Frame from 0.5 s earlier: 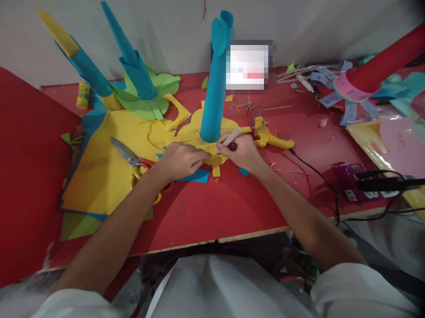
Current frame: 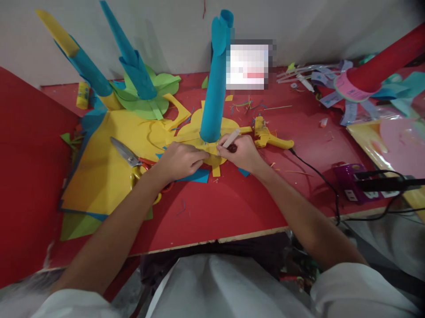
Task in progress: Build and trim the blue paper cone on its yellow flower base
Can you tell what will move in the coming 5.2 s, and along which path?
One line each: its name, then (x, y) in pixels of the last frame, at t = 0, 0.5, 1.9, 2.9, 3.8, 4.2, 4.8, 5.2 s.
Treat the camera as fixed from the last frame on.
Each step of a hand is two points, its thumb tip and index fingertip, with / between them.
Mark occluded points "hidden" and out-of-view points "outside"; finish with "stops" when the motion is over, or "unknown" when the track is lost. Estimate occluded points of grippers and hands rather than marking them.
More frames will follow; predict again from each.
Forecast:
right hand: (217, 148)/(221, 151) (214, 151)/(219, 154) (214, 152)/(219, 155) (214, 157)/(218, 158) (215, 155)/(219, 157) stops

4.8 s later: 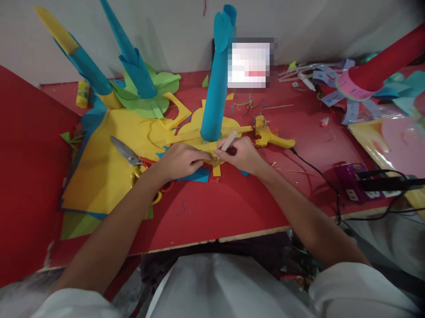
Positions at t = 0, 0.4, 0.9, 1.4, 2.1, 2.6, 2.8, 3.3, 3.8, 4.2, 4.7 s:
blue paper cone on yellow flower base: (214, 110) (214, 109) (214, 109) (214, 109) (214, 109) (214, 109) (215, 108) (219, 108) (214, 120) (217, 115) (221, 104)
white pen: (228, 142) (228, 143) (227, 143) (227, 143) (228, 142) (249, 131) (240, 129) (241, 127) (239, 129) (239, 128) (244, 125)
left hand: (198, 158)/(211, 161) (198, 158)/(211, 161) (199, 158)/(211, 161) (198, 158)/(211, 161) (198, 158)/(211, 161) (190, 139)/(201, 138) (193, 139)/(204, 134) (194, 142)/(208, 138) (206, 144)/(205, 118) (207, 145)/(207, 118) (220, 135)/(216, 104)
right hand: (215, 151)/(219, 155) (214, 151)/(219, 155) (214, 153)/(218, 157) (215, 153)/(219, 157) (214, 152)/(218, 155) (236, 125)/(231, 125) (223, 132)/(225, 124) (223, 133)/(224, 118) (222, 137)/(224, 124) (222, 136)/(224, 123) (228, 128)/(228, 115)

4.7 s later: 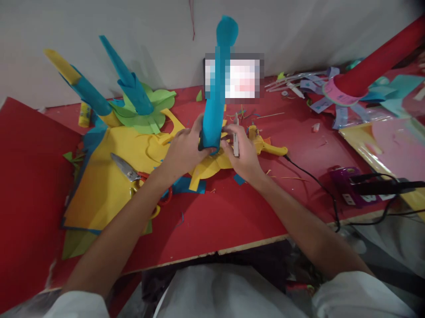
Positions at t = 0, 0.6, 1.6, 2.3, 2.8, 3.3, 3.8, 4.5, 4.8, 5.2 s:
blue paper cone on yellow flower base: (213, 119) (212, 136) (196, 139) (189, 140) (192, 141) (191, 143) stops
white pen: (236, 138) (238, 139) (311, 65) (238, 96) (235, 95) (232, 97) (234, 95) (241, 91) stops
left hand: (215, 148)/(209, 119) (221, 148)/(212, 127) (209, 70)/(202, 51) (200, 68)/(197, 88) (203, 73)/(200, 92) (202, 72)/(196, 96) (201, 69)/(198, 93) (201, 70)/(195, 97) stops
right hand: (221, 142)/(220, 129) (225, 141)/(223, 127) (292, 39)/outside (196, 76)/(201, 77) (196, 74)/(198, 75) (192, 76)/(196, 83) (194, 74)/(198, 80) (196, 66)/(204, 77) stops

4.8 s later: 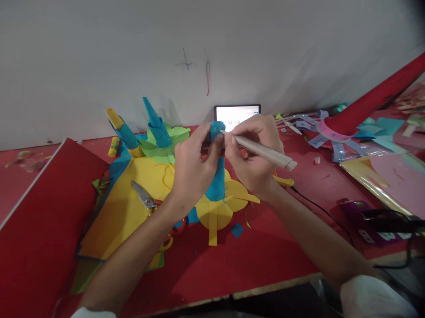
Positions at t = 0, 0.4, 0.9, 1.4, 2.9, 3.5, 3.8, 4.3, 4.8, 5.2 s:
white pen: (260, 149) (261, 149) (262, 148) (258, 151) (262, 149) (262, 148) (263, 149) (293, 133) (284, 143) (258, 149)
left hand: (229, 133)/(221, 147) (228, 134)/(222, 148) (228, 137)/(224, 147) (228, 138)/(225, 147) (228, 138)/(224, 149) (223, 139)/(222, 150) (223, 140)/(224, 148) (222, 146)/(226, 132) (222, 151)/(225, 135) (222, 151)/(221, 140)
right hand: (227, 134)/(232, 139) (228, 134)/(233, 139) (227, 135)/(232, 139) (224, 136)/(230, 144) (228, 135)/(233, 140) (229, 135)/(234, 141) (228, 135)/(232, 141) (240, 127)/(244, 139) (255, 132)/(249, 132) (241, 148)/(235, 147)

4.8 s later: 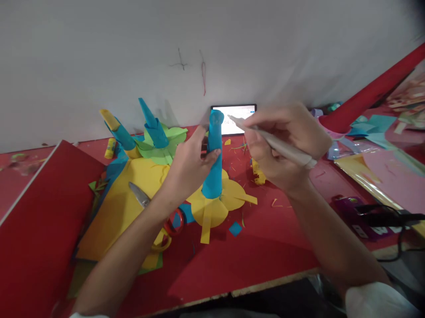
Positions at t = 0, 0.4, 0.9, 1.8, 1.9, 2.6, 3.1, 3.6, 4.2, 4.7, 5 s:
blue paper cone on yellow flower base: (213, 175) (213, 177) (212, 174) (232, 175) (230, 174) (219, 175) (222, 179) stops
white pen: (274, 142) (250, 148) (293, 140) (300, 110) (292, 113) (270, 168) (264, 172) (256, 174) stops
left hand: (217, 151)/(220, 135) (217, 151)/(217, 140) (223, 150)/(221, 137) (240, 167)/(233, 149) (245, 170)/(236, 157) (236, 157)/(230, 148) (237, 164)/(230, 161) stops
right hand: (247, 132)/(240, 132) (234, 148)/(228, 147) (267, 136)/(259, 140) (252, 122)/(251, 108) (254, 125)/(252, 111) (260, 167)/(258, 155) (253, 172)/(248, 161) (248, 172)/(239, 164) (253, 171)/(244, 163) (249, 173)/(239, 165) (250, 172)/(242, 167)

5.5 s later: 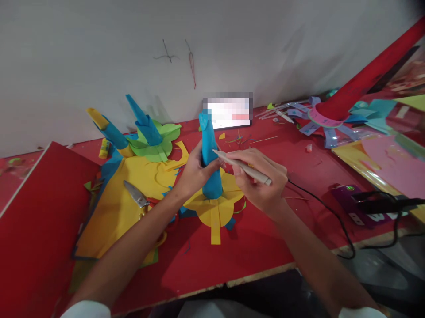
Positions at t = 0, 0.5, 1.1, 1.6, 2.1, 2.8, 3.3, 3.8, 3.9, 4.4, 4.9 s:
blue paper cone on yellow flower base: (212, 174) (212, 174) (212, 174) (212, 170) (206, 165) stops
white pen: (243, 167) (243, 167) (242, 169) (250, 169) (242, 174) (229, 184) (229, 182) (232, 179) (232, 179) (233, 175) (233, 182)
left hand: (225, 159)/(217, 155) (226, 160)/(217, 155) (228, 162)/(218, 154) (228, 159)/(216, 154) (211, 144)/(207, 150) (215, 149)/(204, 154) stops
right hand: (235, 166)/(225, 160) (235, 166)/(224, 162) (234, 167)/(226, 164) (242, 164)/(232, 162) (234, 170)/(225, 171) (219, 183)/(217, 183) (220, 180)/(218, 180) (224, 177)/(221, 178) (225, 177)/(221, 178) (226, 175)/(223, 175) (223, 180)/(222, 181)

